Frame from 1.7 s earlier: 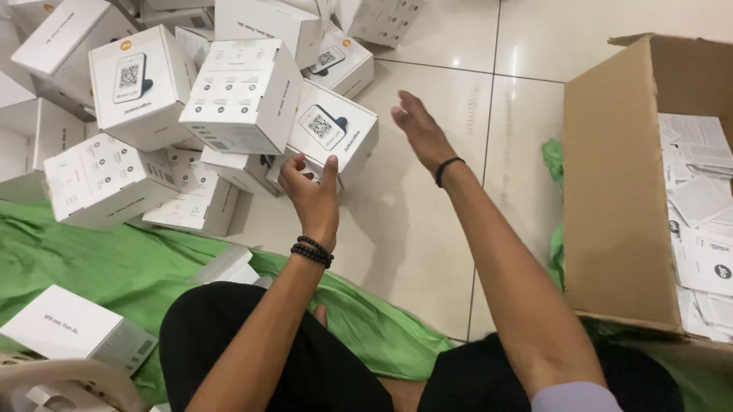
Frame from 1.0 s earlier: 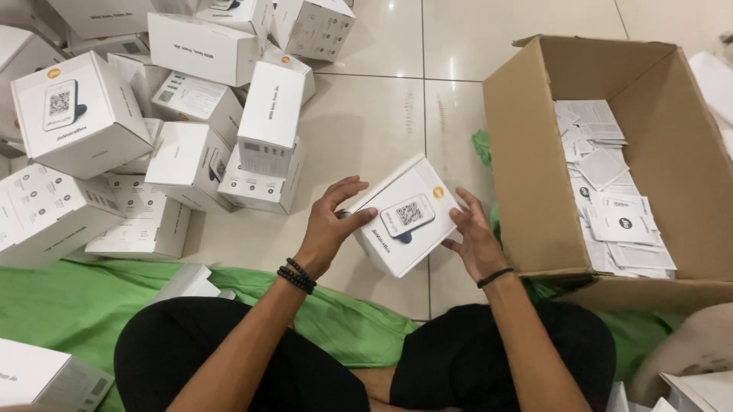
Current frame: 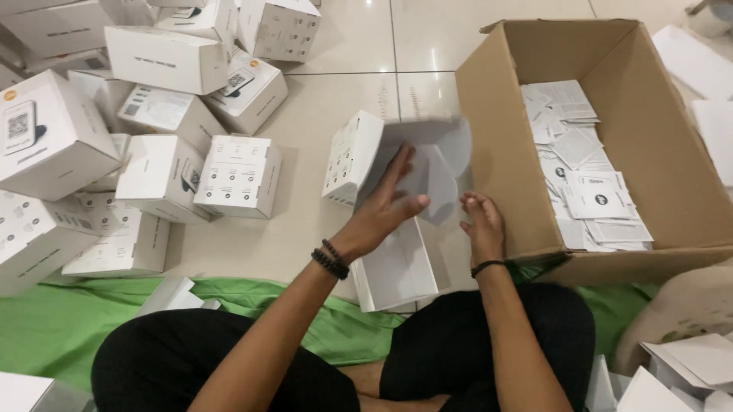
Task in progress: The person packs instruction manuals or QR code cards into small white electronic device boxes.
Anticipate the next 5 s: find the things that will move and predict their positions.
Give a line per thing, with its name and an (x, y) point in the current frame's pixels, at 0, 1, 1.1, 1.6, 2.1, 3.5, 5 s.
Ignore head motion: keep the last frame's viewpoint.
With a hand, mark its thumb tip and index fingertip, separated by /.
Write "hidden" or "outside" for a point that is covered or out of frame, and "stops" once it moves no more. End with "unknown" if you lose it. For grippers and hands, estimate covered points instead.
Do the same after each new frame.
white device box: (395, 254) (389, 226) stops
white Jio manual and cards: hidden (588, 149) (594, 121) (496, 152) (406, 221) (398, 258) (398, 258)
left hand: (424, 199)/(406, 148) (519, 168)/(517, 166) (545, 140)/(548, 151) (476, 126)/(488, 134) (368, 198)/(355, 191) (443, 216)/(438, 203) outside
right hand: (474, 200)/(466, 197) (611, 168)/(609, 164) (621, 128)/(614, 121) (523, 189)/(507, 172) (425, 216)/(423, 213) (545, 224)/(540, 221) outside

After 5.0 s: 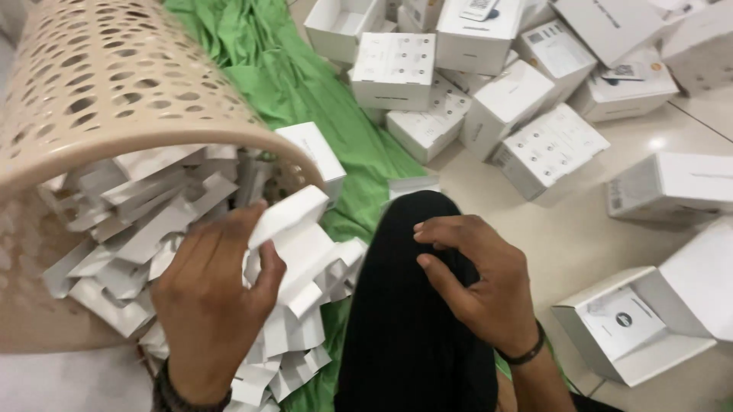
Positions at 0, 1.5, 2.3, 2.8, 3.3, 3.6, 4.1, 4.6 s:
white device box: (641, 318) (663, 317) (675, 326) (686, 330) (686, 330) (686, 330) (686, 330) (709, 334)
folded white cardboard tray insert: (292, 243) (640, 307) (647, 314) (665, 335) (665, 335) (665, 335) (665, 335) hidden
white cardboard insert with hole: hidden hidden hidden hidden outside outside outside (698, 339)
left hand: (263, 241)/(259, 202) (606, 291)/(611, 271) (615, 316)/(619, 294) outside outside outside outside (700, 354)/(692, 289)
right hand: (423, 256)/(422, 233) (665, 323)/(678, 312) (655, 325)/(671, 315) outside outside outside outside outside

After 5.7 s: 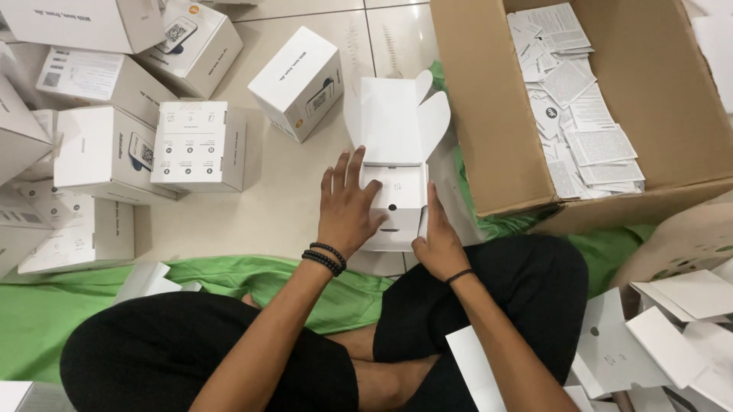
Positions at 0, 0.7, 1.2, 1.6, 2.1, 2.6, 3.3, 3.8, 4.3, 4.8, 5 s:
white device box: (393, 189) (393, 187) (392, 182) (383, 177) (383, 176) (380, 168) (392, 184) (384, 159) (391, 169) (391, 178) (402, 143)
white cardboard insert with hole: (395, 204) (393, 201) (399, 199) (387, 189) (388, 188) (379, 185) hidden hidden hidden hidden hidden
left hand: (376, 215)/(374, 181) (377, 204)/(359, 170) (385, 210)/(401, 172) (388, 201)/(403, 162) (393, 205)/(404, 163) (316, 86)/(344, 107) (348, 143)/(363, 144) (334, 155)/(336, 142) (332, 151)/(345, 132) (371, 182)/(347, 138) (357, 188)/(362, 146)
right hand: (421, 240)/(437, 184) (418, 220)/(426, 183) (413, 216)/(409, 190) (422, 215)/(408, 171) (413, 220)/(420, 168) (451, 83)/(408, 102) (458, 154)/(426, 147) (446, 168)/(427, 147) (458, 169)/(433, 142) (412, 195)/(431, 151) (422, 202)/(423, 172)

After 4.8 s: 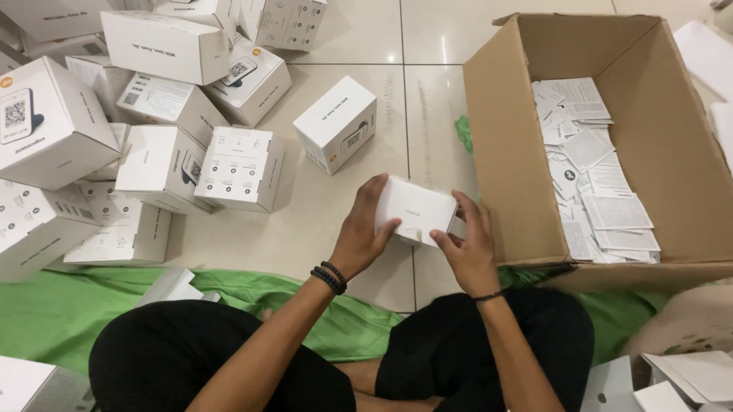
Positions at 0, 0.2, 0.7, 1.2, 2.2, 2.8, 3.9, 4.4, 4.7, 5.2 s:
white device box: (415, 213) (428, 183) outside hidden hidden hidden hidden hidden hidden hidden
white device box: (336, 124) (336, 124) (341, 145) (380, 238) (414, 204) (427, 190) (427, 190) (410, 194) (407, 200) (407, 200)
printed text leaflet: hidden hidden hidden hidden hidden hidden (436, 176) (420, 221) stops
QR code card: hidden hidden hidden hidden hidden hidden (569, 165) (500, 144) (400, 213) (400, 213)
left hand: (395, 215)/(378, 172) (380, 219)/(390, 181) (325, 178)/(306, 124) (354, 213)/(337, 192) (400, 259)/(400, 245) (456, 222)/(455, 211) (432, 174)/(430, 174) (380, 210)/(366, 174) (379, 205)/(369, 176) (444, 202)/(447, 176)
right hand: (432, 232)/(455, 193) (440, 239)/(444, 211) (377, 155)/(394, 116) (411, 222)/(408, 209) (557, 129)/(547, 130) (561, 183)/(561, 179) (592, 153)/(590, 145) (534, 110)/(516, 105) (445, 151)/(438, 148) (557, 126)/(554, 111)

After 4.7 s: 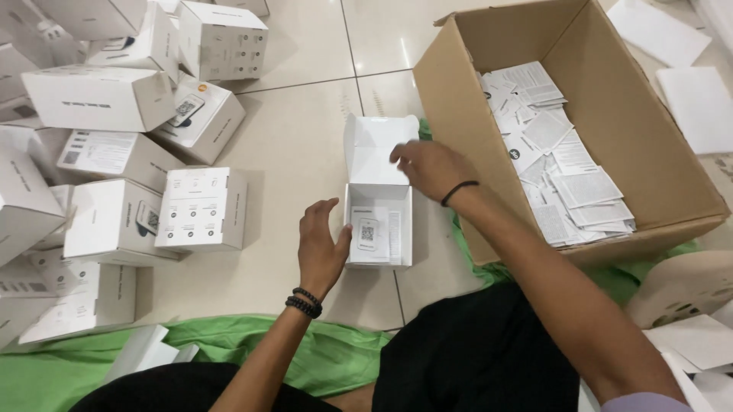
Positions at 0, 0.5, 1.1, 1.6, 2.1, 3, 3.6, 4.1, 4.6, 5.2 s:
folded white cardboard tray insert: hidden hidden hidden hidden hidden hidden hidden outside outside (367, 210)
left hand: (349, 229)/(334, 201) (410, 217)/(408, 190) (384, 222)/(384, 195) (372, 253)/(370, 228) (373, 261)/(373, 238) (343, 281)/(340, 256) outside outside outside (347, 251)/(349, 239)
right hand: (404, 165)/(397, 162) (513, 119)/(508, 105) (473, 154)/(476, 149) (493, 171)/(493, 153) (474, 174)/(477, 153) (511, 128)/(505, 118) (415, 188)/(402, 177) (257, 268)/(243, 223) outside (387, 199)/(378, 180)

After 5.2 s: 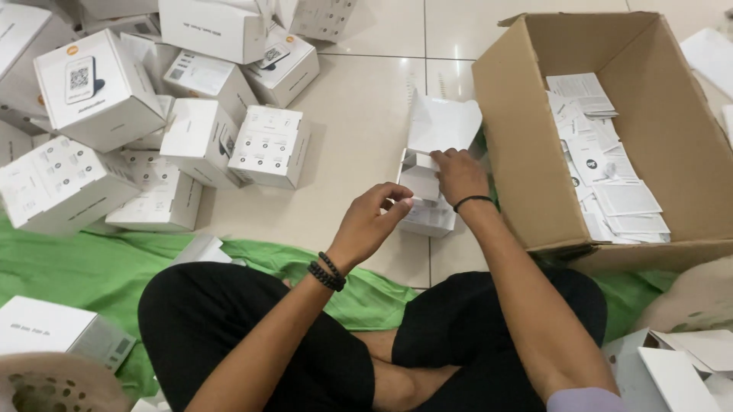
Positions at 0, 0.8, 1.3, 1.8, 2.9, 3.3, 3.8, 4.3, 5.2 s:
white device box: (429, 189) (429, 180) (428, 179) (428, 179) (427, 175) (416, 177) (416, 173) (418, 170) (418, 162)
white cardboard insert with hole: hidden hidden (658, 386) (570, 231) (425, 203) (418, 196) (415, 196) (413, 187) (418, 171)
left hand: (407, 202)/(407, 195) (420, 194)/(411, 172) (682, 360)/(697, 349) (551, 208)/(558, 169) (418, 209)/(404, 163) (423, 202)/(415, 167) (420, 208)/(423, 163) (413, 169)/(417, 162) (395, 191)/(408, 150)
right hand: (438, 175)/(433, 156) (453, 188)/(445, 158) (664, 401)/(682, 369) (590, 218)/(629, 185) (440, 189)/(462, 159) (427, 208)/(447, 177) (429, 215)/(438, 182) (423, 208)/(449, 175) (423, 210)/(409, 187)

